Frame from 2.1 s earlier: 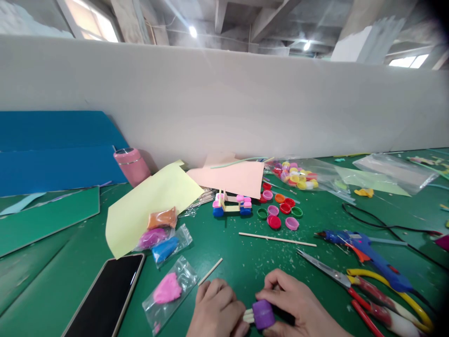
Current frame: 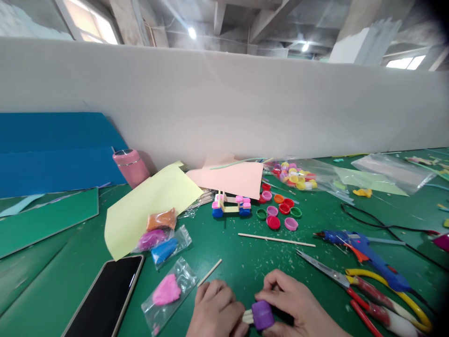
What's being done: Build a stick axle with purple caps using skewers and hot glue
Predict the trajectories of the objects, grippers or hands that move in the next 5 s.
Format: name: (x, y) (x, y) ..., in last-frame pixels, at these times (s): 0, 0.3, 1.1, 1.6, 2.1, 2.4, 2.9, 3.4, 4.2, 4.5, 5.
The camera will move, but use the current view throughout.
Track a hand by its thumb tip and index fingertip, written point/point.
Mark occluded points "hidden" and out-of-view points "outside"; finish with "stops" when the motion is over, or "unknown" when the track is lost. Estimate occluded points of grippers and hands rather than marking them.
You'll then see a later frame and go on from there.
left hand: (240, 319)/(240, 320) (240, 318)/(240, 318) (240, 319)/(240, 320) (241, 320)/(240, 320) (243, 317)/(247, 327) (244, 317)/(248, 328) stops

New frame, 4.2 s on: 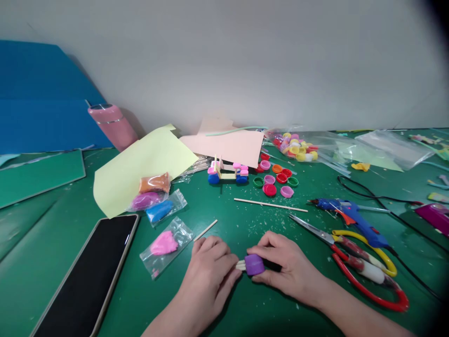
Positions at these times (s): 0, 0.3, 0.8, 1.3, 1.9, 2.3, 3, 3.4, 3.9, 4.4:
short wooden stick: (206, 230) (206, 230) (206, 230) (206, 230) (206, 230) (206, 230) (206, 230) (206, 230) (211, 230) (207, 218)
left hand: (237, 265)/(239, 273) (236, 266)/(239, 274) (237, 266)/(238, 275) (235, 267)/(237, 276) (230, 292)/(232, 252) (231, 275)/(235, 271) (231, 260)/(232, 249) (184, 240)/(187, 240) (198, 231)/(197, 241) (198, 229)/(199, 235)
right hand: (250, 278)/(242, 258) (249, 279)/(242, 259) (249, 280)/(242, 259) (249, 280)/(241, 260) (253, 288)/(245, 239) (251, 279)/(245, 260) (248, 271)/(243, 247) (269, 254)/(261, 229) (275, 246)/(265, 233) (274, 242)/(264, 232)

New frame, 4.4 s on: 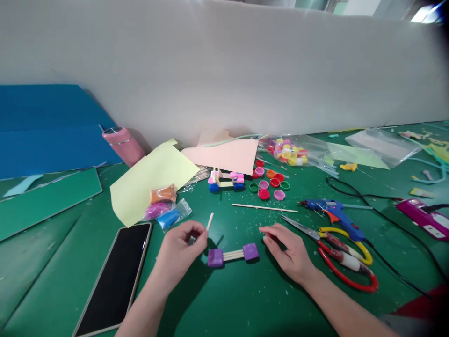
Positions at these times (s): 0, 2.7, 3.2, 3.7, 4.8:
short wooden stick: (209, 224) (264, 234) (264, 233) (256, 237) (220, 253)
right hand: (265, 240)/(256, 232) (260, 230)/(258, 231) (260, 230)/(257, 232) (255, 235)/(253, 236) (228, 248)/(221, 247)

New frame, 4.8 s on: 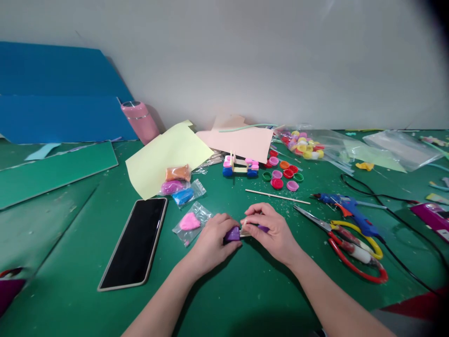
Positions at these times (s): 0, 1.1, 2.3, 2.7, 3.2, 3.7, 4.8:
stick axle with purple caps: (245, 233) (244, 233) (243, 232) (244, 232) (248, 233) (248, 234) (257, 228)
short wooden stick: (243, 226) (242, 226) (242, 225) (242, 226) (242, 227) (241, 227) (259, 221)
left hand: (239, 242)/(239, 233) (241, 242)/(241, 234) (239, 231)/(245, 231) (238, 231)/(243, 230) (236, 231)/(244, 231) (230, 231)/(242, 227) (254, 226)/(256, 216)
right hand: (244, 226)/(237, 224) (242, 227)/(235, 225) (242, 228)/(235, 226) (243, 232)/(236, 217) (244, 225)/(242, 227) (246, 221)/(244, 224) (262, 219)/(259, 223)

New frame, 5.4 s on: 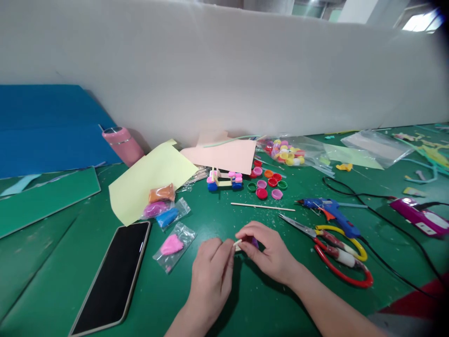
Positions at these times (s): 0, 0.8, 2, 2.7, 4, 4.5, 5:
short wooden stick: (237, 243) hidden (216, 237) (223, 246) (240, 224) (227, 237) (227, 236)
red and yellow scissors: (324, 240) (326, 242) (264, 254) (261, 264) (273, 254) (263, 264) (261, 264)
right hand: (239, 243)/(233, 241) (339, 262)/(330, 239) (271, 290)/(263, 250) (270, 299)/(256, 255) (269, 280)/(268, 271) (265, 289)/(254, 269) (261, 290)/(250, 262)

